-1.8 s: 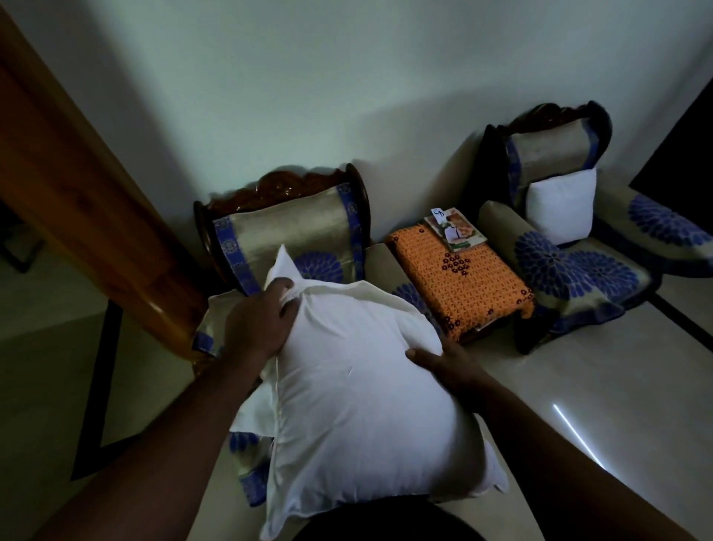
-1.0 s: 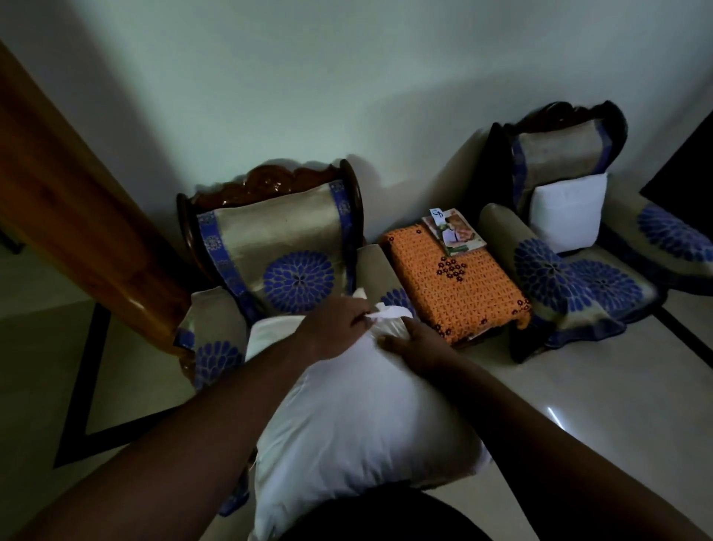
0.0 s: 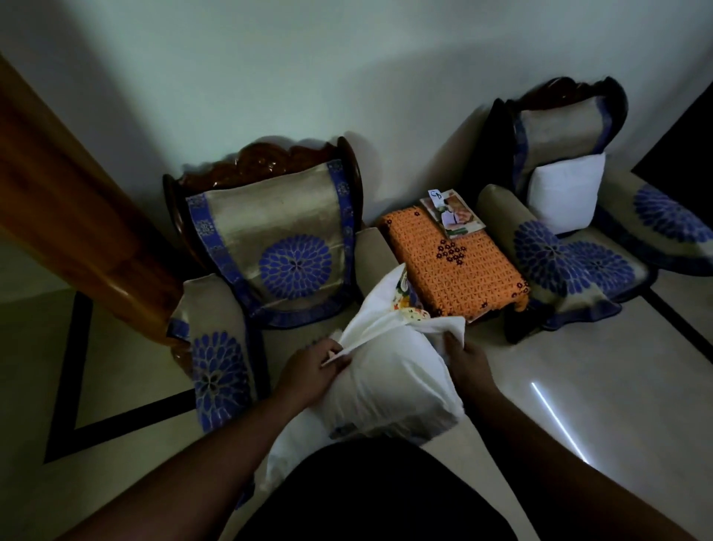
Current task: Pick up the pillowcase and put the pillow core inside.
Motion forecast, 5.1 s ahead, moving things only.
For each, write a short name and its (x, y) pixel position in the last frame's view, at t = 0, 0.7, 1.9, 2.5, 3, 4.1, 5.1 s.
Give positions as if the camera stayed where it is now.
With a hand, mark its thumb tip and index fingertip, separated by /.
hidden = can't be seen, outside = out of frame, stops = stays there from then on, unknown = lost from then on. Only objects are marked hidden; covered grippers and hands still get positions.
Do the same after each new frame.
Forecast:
white pillow core: (384, 385) (354, 385) (371, 326) (337, 330) (344, 327) (361, 349) (372, 306)
elephant print pillowcase: (384, 310) (366, 297) (417, 302) (403, 338) (400, 323) (384, 319) (337, 285)
left hand: (349, 354)/(340, 360) (306, 338)/(307, 339) (304, 253)/(320, 266) (281, 249)/(297, 257) (291, 250)/(291, 258) (321, 248)/(314, 244) (373, 310)/(365, 269)
right hand: (446, 330)/(438, 339) (406, 300)/(410, 306) (381, 218)/(398, 202) (385, 287)/(382, 253) (374, 256)/(370, 222) (315, 254)/(311, 238) (325, 237)/(322, 242)

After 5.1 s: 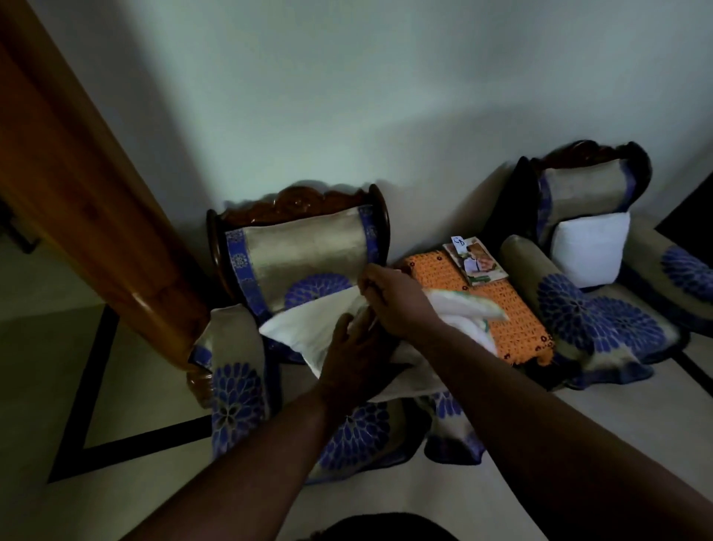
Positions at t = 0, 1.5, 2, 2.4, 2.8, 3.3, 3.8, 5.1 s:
white pillow core: (407, 359) (384, 343) (394, 348) (366, 339) (363, 340) (362, 312) (360, 322) hidden
elephant print pillowcase: (373, 335) (373, 332) (389, 359) (366, 356) (355, 346) (371, 348) (363, 363) (331, 395)
left hand: (406, 362)/(399, 321) (374, 313)/(366, 274) (405, 321)/(383, 294) (372, 291)/(361, 293) (370, 286)/(361, 281) (276, 308)/(270, 312) (292, 291)/(295, 296) (329, 320)/(330, 329)
right hand: (365, 289)/(363, 293) (395, 279)/(395, 261) (410, 289)/(405, 272) (412, 313)/(426, 276) (374, 291)/(394, 262) (432, 261)/(430, 257) (443, 270)/(438, 264) (330, 330)/(334, 336)

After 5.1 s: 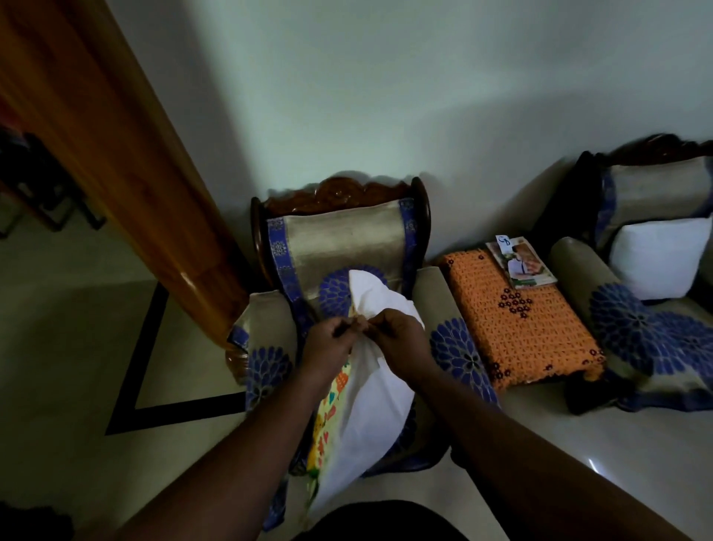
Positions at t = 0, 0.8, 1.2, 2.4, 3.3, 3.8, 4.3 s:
elephant print pillowcase: (362, 390) (385, 374) (393, 379) (388, 397) (407, 367) (448, 385) (380, 354)
left hand: (365, 316)/(365, 324) (385, 322)/(386, 320) (393, 321)/(396, 315) (403, 323)/(383, 321) (377, 313)/(368, 294) (417, 330)/(416, 327) (405, 335)/(401, 335)
right hand: (365, 325)/(369, 332) (400, 323)/(398, 326) (409, 321)/(408, 328) (423, 316)/(416, 323) (475, 325)/(468, 330) (496, 302)/(494, 309) (436, 289)/(442, 281)

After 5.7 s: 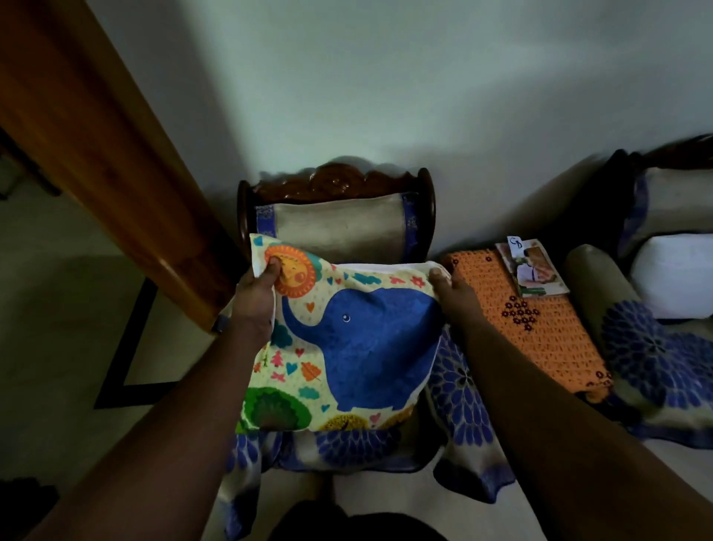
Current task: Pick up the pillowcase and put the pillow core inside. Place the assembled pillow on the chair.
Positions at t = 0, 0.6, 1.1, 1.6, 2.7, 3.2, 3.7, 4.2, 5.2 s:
elephant print pillowcase: (345, 344) (344, 272) (346, 309) (342, 305) (350, 296) (349, 292) (345, 295) (346, 292) (330, 330)
left hand: (277, 258)/(278, 258) (256, 248)/(250, 254) (262, 263)/(262, 265) (273, 274)/(265, 277) (269, 255)/(271, 264) (280, 253)/(277, 265) (273, 253)/(272, 270) (290, 254)/(283, 256) outside
right hand: (435, 269)/(438, 271) (423, 249)/(424, 246) (429, 246)/(424, 248) (403, 257)/(404, 261) (405, 240)/(408, 248) (412, 240)/(411, 240) (405, 241)/(403, 245) (397, 241)/(406, 242) (41, 513)/(86, 458)

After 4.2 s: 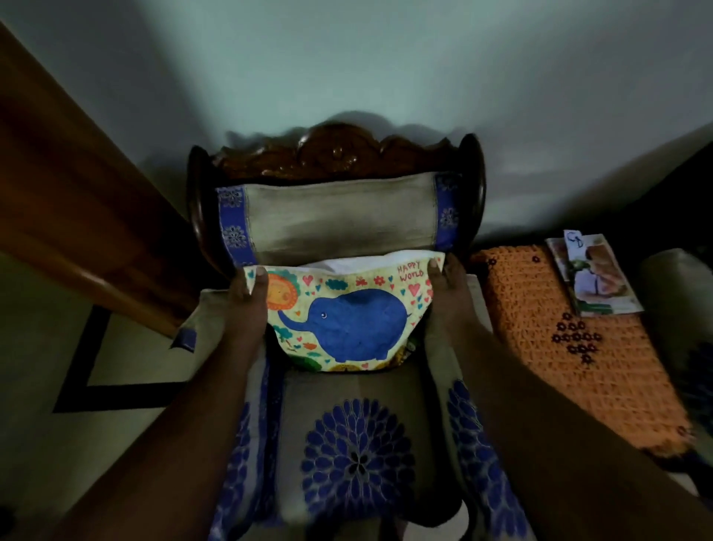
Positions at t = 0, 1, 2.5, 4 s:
elephant print pillowcase: (348, 315) (367, 317) stops

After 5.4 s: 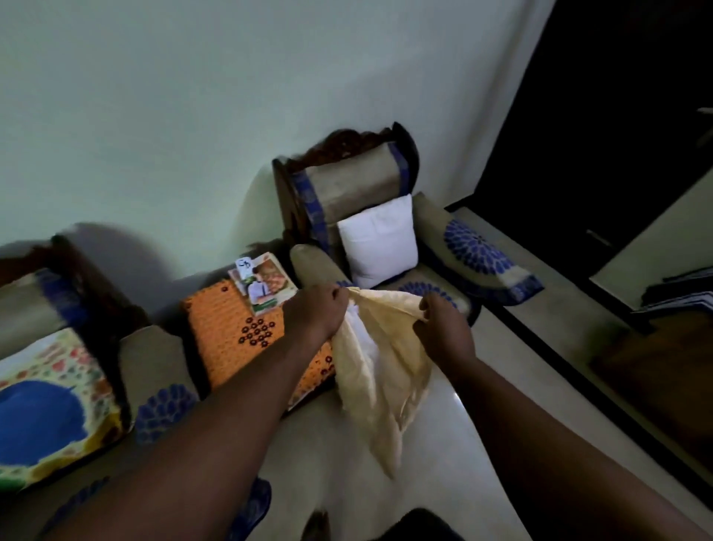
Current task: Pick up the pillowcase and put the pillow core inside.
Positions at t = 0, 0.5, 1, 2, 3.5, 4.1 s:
cream pillowcase with green tree print: (381, 363) (435, 273) (413, 250) (380, 232) (443, 247) (436, 245)
white pillow core: (379, 240) (379, 240) (379, 240) (386, 240) (453, 184) (453, 186)
left hand: (340, 286)/(337, 300) (402, 235)/(402, 233) (394, 212)/(391, 222) (360, 224)/(365, 227) (408, 175)/(390, 186) (402, 174)/(399, 179)
right hand: (416, 325)/(418, 313) (449, 237)/(452, 240) (425, 211)/(424, 215) (384, 235)/(370, 214) (558, 125)/(525, 141) (496, 143)/(469, 128)

